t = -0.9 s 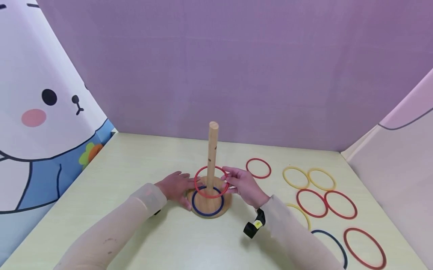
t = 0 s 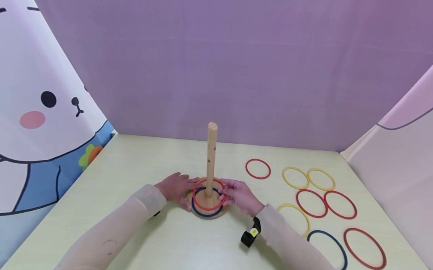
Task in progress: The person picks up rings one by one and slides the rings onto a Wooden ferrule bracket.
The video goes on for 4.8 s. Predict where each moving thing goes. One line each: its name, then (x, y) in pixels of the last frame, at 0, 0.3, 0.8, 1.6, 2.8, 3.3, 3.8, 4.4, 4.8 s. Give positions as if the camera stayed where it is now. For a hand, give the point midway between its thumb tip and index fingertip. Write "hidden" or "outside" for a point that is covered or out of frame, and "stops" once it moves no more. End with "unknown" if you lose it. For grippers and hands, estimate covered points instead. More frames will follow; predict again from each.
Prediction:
red plastic ring: (209, 194) (209, 196) (208, 199) stops
right hand: (219, 186) (217, 187) (217, 189) (219, 191) (218, 193) (258, 191) (283, 198) (291, 204) (289, 204)

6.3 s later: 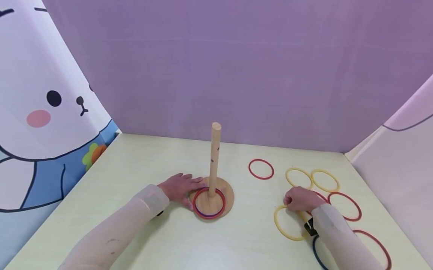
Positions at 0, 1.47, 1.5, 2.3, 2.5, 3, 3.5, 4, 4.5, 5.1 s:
yellow plastic ring: (292, 223) (277, 214) (276, 214) (259, 181) (256, 164) (251, 137) (238, 129) (227, 136) (222, 146) (215, 164)
right hand: (288, 209) (275, 199) (275, 199) (268, 173) (268, 159) (266, 136) (254, 127) (244, 132) (236, 141) (228, 158)

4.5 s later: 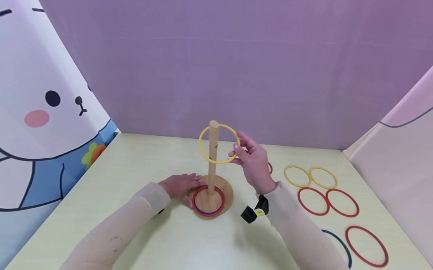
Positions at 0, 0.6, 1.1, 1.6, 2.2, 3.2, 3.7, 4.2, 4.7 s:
yellow plastic ring: (219, 144) (213, 161) (211, 176) (211, 185) (212, 193) (211, 198) stops
right hand: (234, 139) (227, 156) (223, 170) (222, 179) (221, 186) (219, 189) (221, 191) (220, 192) (242, 190)

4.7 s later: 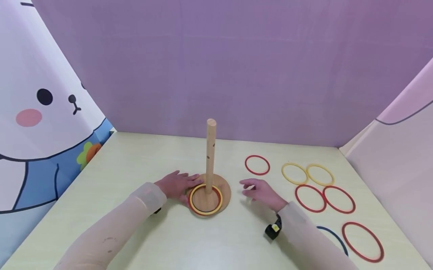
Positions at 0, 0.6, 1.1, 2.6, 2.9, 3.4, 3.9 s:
red plastic ring: (311, 198) (311, 198) (311, 198) (308, 199) (307, 206) (293, 203) (275, 199)
right hand: (240, 188) (283, 188) (305, 188) (317, 200) (316, 205) (298, 196) (280, 189)

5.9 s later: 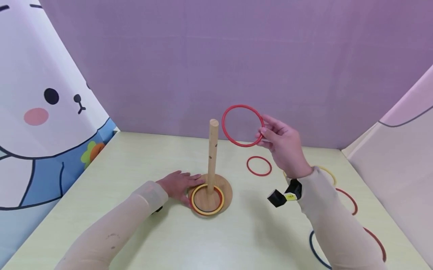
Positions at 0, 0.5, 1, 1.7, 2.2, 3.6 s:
red plastic ring: (243, 126) (223, 127) (218, 141) (215, 158) (213, 168) (211, 185)
right hand: (259, 122) (240, 120) (232, 132) (228, 149) (226, 158) (221, 175)

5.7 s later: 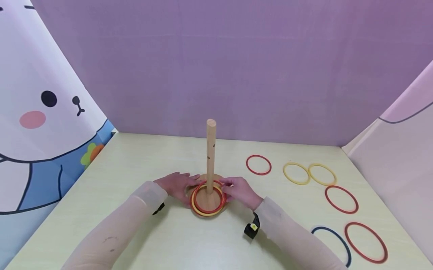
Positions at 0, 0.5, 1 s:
right hand: (218, 186) (217, 188) (241, 191)

